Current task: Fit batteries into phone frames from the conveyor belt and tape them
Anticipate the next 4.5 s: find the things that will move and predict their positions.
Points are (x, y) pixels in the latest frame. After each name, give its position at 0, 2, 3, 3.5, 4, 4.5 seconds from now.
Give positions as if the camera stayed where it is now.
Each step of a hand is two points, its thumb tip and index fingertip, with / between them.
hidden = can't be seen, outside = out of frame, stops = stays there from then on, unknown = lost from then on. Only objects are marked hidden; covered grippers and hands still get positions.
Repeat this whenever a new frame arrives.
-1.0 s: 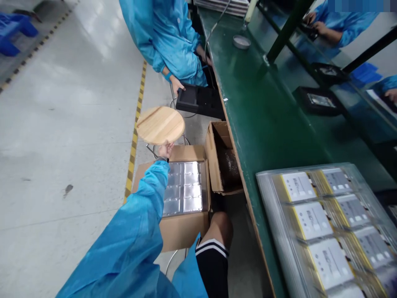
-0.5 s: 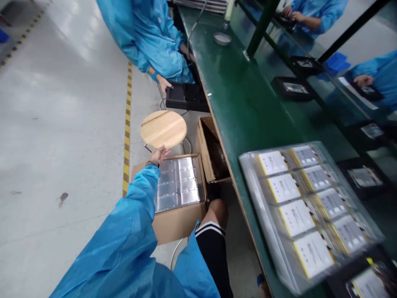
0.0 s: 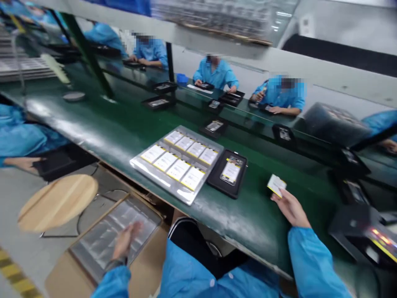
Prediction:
white and yellow battery: (277, 185) (284, 187) (273, 176) stops
left hand: (137, 219)/(141, 224) (280, 184)/(278, 190) (271, 172)/(268, 180) (272, 172)/(269, 180) (271, 172)/(269, 181) (273, 168)/(268, 177)
right hand: (279, 189)/(276, 186) (285, 195)/(283, 189) (329, 182)/(343, 184) (325, 180)/(349, 188) unknown

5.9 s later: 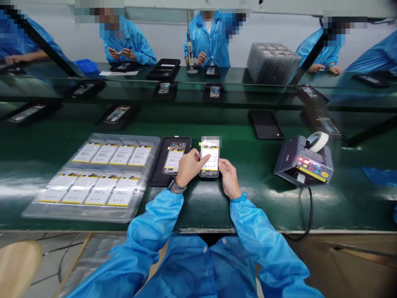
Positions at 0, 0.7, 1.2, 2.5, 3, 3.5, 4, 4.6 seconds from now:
white and yellow battery: (210, 157) (211, 168) (213, 169) (214, 178) (216, 174) (216, 171) (216, 169) (217, 164)
open phone frame: (210, 156) (212, 166) (213, 167) (214, 175) (216, 172) (216, 169) (217, 167) (216, 162)
small piece of tape: hidden hidden hidden hidden hidden (300, 178) (280, 183) (222, 175)
left hand: (210, 157)/(202, 160) (214, 159)/(214, 158) (215, 160)/(214, 158) (218, 163)/(216, 166) (217, 161)/(218, 163) (219, 168)/(219, 164) (219, 167)/(219, 162) (218, 165)/(217, 157)
right hand: (218, 162)/(216, 163) (216, 160)/(217, 160) (217, 160)/(217, 161) (218, 164)/(219, 165) (272, 174)/(270, 176) (302, 177)/(301, 182) (281, 184)/(281, 186) (222, 175)/(224, 178)

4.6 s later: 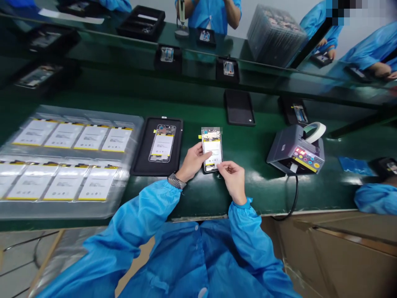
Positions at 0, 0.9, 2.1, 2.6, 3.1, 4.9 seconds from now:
white and yellow battery: (212, 152) (212, 153) (213, 152) (218, 137) hidden (213, 100)
open phone frame: (212, 150) (212, 150) (213, 151) (218, 135) hidden (213, 100)
small piece of tape: (218, 165) (217, 165) (216, 165) (221, 148) hidden hidden
left hand: (215, 153)/(212, 144) (215, 153)/(212, 145) (214, 154)/(214, 144) (212, 148)/(210, 146) (216, 159)/(215, 161) (161, 128)/(158, 133)
right hand: (218, 165)/(219, 167) (218, 164)/(220, 167) (216, 158)/(217, 161) (216, 140)/(222, 144) unknown

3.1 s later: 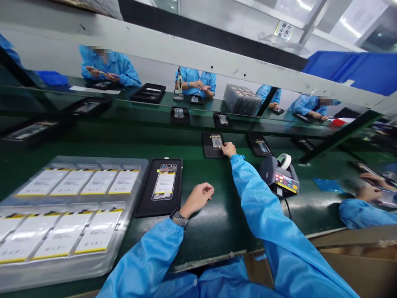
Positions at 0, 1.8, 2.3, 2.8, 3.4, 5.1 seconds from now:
white and yellow battery: hidden (175, 168) (198, 178) (217, 185) (217, 185) (213, 179)
open phone frame: (263, 147) hidden hidden (251, 140) (248, 139) (233, 134)
left hand: (216, 190)/(215, 193) (172, 168)/(169, 171) unknown

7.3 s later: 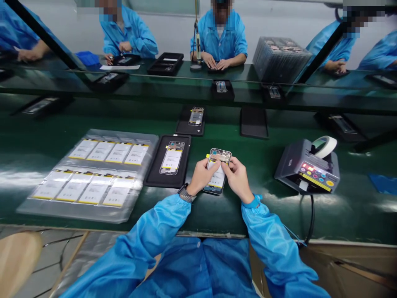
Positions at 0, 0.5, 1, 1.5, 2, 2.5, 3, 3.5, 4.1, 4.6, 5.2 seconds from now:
small piece of tape: hidden hidden hidden hidden hidden hidden (303, 187) (304, 186) (273, 190) (226, 182) (226, 181)
left hand: (222, 162)/(217, 167) (221, 164)/(218, 166) (220, 165)/(217, 169) (222, 162)/(219, 169) (222, 164)/(219, 168) (223, 163)/(224, 165) (222, 166)/(223, 162) stops
right hand: (221, 163)/(221, 159) (222, 163)/(222, 161) (222, 164)/(224, 164) (222, 163)/(223, 163) (223, 165)/(224, 164) (253, 170)/(252, 169) (306, 184)/(303, 191) (304, 185)/(305, 191) (275, 191)/(275, 193) (226, 182)/(228, 186) (227, 182)/(229, 187)

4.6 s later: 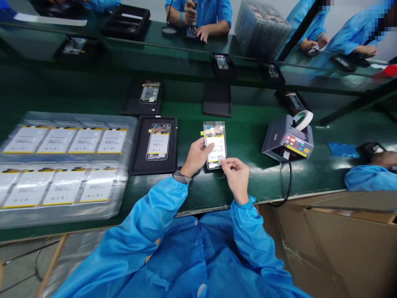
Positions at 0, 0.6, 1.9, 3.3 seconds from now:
white and yellow battery: (215, 148) (215, 148) (208, 150) (195, 96)
open phone frame: (215, 146) (215, 146) (208, 148) (194, 95)
small piece of tape: (221, 160) (220, 160) (211, 162) hidden
left hand: (217, 144)/(216, 140) (217, 144)/(216, 140) (210, 137)/(211, 140) (196, 133)/(200, 141)
right hand: (222, 160)/(223, 164) (221, 160)/(223, 165) (210, 157)/(216, 164) (193, 94)/(197, 101)

